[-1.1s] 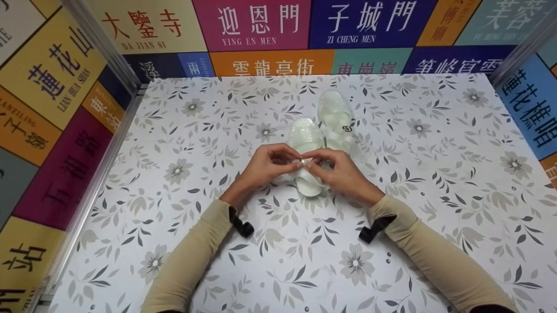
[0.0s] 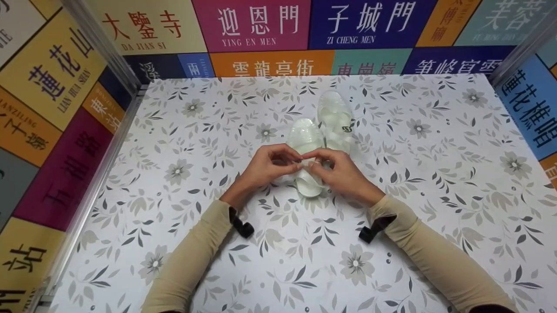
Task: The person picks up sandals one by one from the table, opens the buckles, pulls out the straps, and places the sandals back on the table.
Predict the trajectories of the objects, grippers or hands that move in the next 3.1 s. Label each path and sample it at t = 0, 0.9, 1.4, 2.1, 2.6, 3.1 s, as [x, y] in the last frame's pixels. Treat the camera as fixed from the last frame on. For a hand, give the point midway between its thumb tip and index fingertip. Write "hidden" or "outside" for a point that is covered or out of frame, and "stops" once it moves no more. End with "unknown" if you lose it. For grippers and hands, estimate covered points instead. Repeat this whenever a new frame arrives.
left hand: [306, 159] [304, 152] [299, 146] [294, 143] [300, 145] [298, 137]
right hand: [310, 158] [315, 148] [331, 141] [325, 157] [318, 155] [317, 149]

